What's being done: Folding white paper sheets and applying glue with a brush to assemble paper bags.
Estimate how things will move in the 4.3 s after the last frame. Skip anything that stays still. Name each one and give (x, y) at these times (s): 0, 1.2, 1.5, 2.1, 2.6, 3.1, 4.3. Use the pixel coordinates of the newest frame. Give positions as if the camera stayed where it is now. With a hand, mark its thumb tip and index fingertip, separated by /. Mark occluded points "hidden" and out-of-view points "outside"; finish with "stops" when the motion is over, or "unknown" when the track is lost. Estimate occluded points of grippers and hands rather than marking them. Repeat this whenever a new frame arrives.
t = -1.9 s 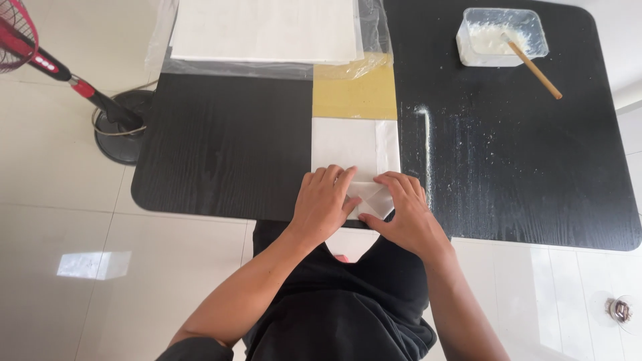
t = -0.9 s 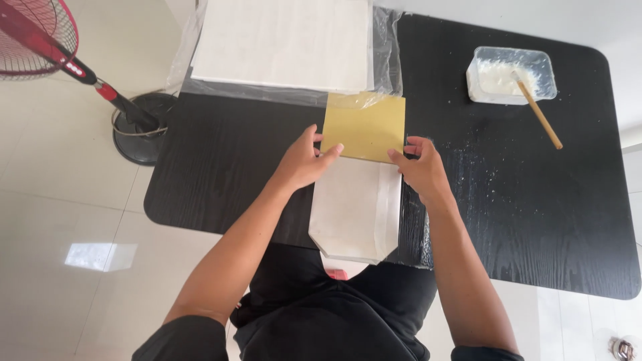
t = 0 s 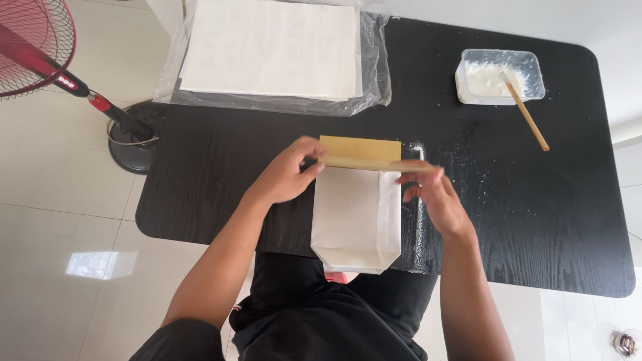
white paper bag: (356, 219) (327, 178) (346, 174) (343, 174) (305, 174) (312, 224) outside
yellow cardboard template: (361, 154) (410, 185) (424, 189) (422, 189) (434, 181) (361, 168) (332, 158)
left hand: (320, 168)/(323, 156) (318, 206)/(316, 195) (345, 190)/(340, 187) (341, 185)/(338, 183) (247, 172)/(245, 172) (269, 176)/(270, 180) (348, 186)/(345, 189)
right hand: (443, 164)/(396, 164) (444, 183)/(465, 193) (460, 192)/(473, 204) (456, 189)/(468, 201) (468, 175)/(485, 187) (355, 153)/(361, 118) outside

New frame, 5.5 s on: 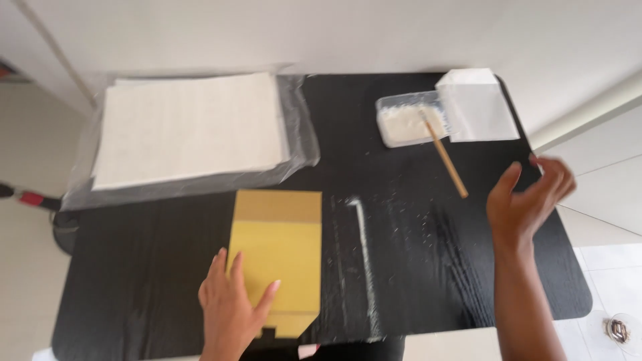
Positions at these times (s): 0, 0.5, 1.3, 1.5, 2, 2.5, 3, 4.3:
yellow cardboard template: (277, 259) (267, 273) (275, 276) (275, 244) (278, 224) stops
left hand: (275, 284)/(238, 254) (264, 316)/(225, 284) (282, 291)/(249, 240) (281, 250)/(247, 209) (280, 227)/(252, 191) (233, 170)/(220, 154) (266, 162)/(256, 167) (253, 150)/(239, 161)
right hand: (523, 166)/(532, 162) (289, 312)/(317, 276) (286, 293)/(305, 261) (282, 299)/(300, 264) (281, 288)/(304, 248) (284, 282)/(304, 248) (285, 278)/(305, 246) (283, 276)/(300, 244)

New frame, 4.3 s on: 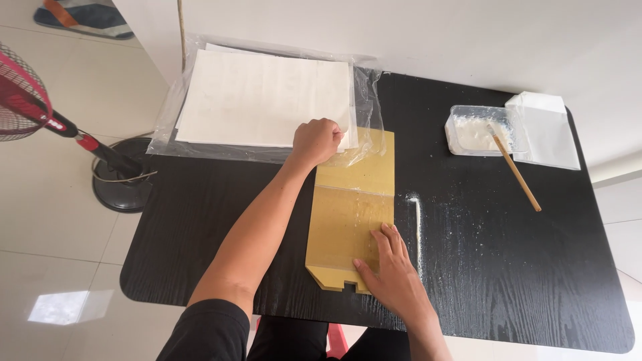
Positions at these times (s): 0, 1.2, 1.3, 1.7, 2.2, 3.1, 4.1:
white paper sheet: (267, 100) (265, 100) (265, 100) (263, 95) (265, 95) (263, 90) (237, 239)
left hand: (334, 133)/(324, 141) (339, 140)/(340, 142) (338, 140)/(342, 137) (331, 133)/(333, 131) (339, 142)/(339, 138) (317, 118)/(317, 89) (292, 298)/(274, 253)
right hand: (356, 260)/(372, 232) (353, 152)/(359, 133) (352, 141)/(349, 128) (347, 122)/(335, 117) (350, 130)/(341, 122) (352, 112)/(348, 105) (351, 287)/(355, 264)

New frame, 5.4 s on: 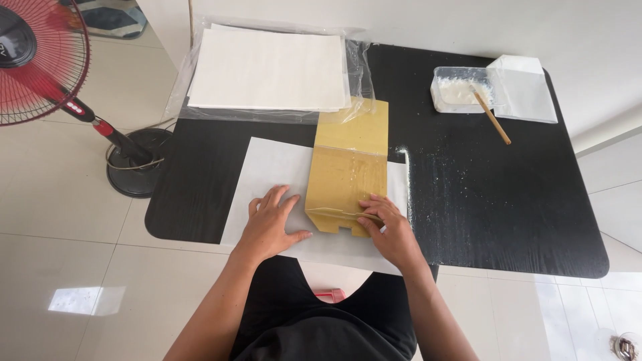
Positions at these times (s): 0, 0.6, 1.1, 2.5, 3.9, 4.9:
yellow cardboard template: (349, 167) (346, 165) (347, 164) (345, 158) (341, 148) (340, 140)
white paper sheet: (286, 191) (292, 196) (295, 195) stops
left hand: (309, 234)/(299, 200) (317, 243)/(294, 189) stops

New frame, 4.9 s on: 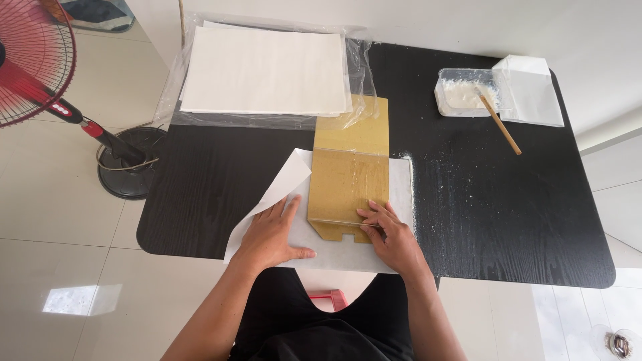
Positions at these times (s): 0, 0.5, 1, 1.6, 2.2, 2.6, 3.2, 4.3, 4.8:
yellow cardboard template: (350, 168) (355, 138) stops
white paper sheet: (299, 208) (307, 204) (340, 210) (347, 211) (349, 212) (348, 215) (348, 218) (350, 213) (348, 221)
left hand: (317, 257)/(299, 198) (308, 308)/(320, 262) (334, 215)/(315, 187) (358, 218)/(334, 176) (365, 212)/(341, 166) (364, 206)/(338, 164) (361, 209)/(339, 165) (364, 214)/(349, 166) (360, 231)/(344, 175)
right hand: (362, 227)/(362, 228) (357, 236)/(365, 230) (373, 226)/(377, 208) (366, 228)/(381, 206) (373, 222)/(381, 208) (374, 215)/(382, 207) (356, 183)/(354, 167) (360, 184)/(373, 158) (364, 191)/(388, 162)

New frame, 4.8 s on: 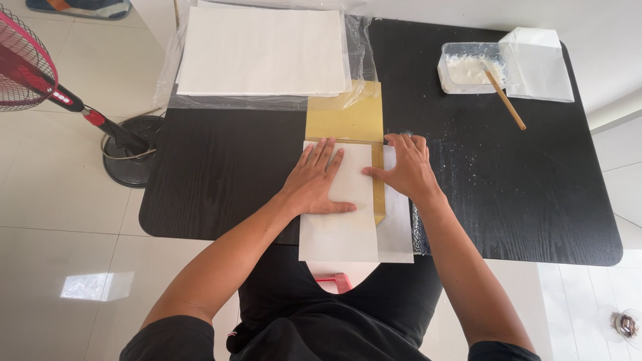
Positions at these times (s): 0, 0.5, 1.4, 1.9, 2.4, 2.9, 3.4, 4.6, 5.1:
left hand: (358, 209)/(342, 154) (359, 212)/(342, 153) (361, 208)/(345, 152) (362, 209)/(347, 152) (364, 201)/(374, 161) (367, 198)/(375, 160) (367, 198)/(372, 162) (365, 196)/(373, 161) (366, 198)/(378, 155)
right hand: (362, 171)/(387, 140) (361, 170)/(385, 138) (377, 174)/(379, 191) (365, 179)/(369, 194) (383, 176)/(386, 156) (379, 178)/(382, 158) (376, 229)/(383, 192) (378, 178)/(383, 149) (392, 253)/(405, 186)

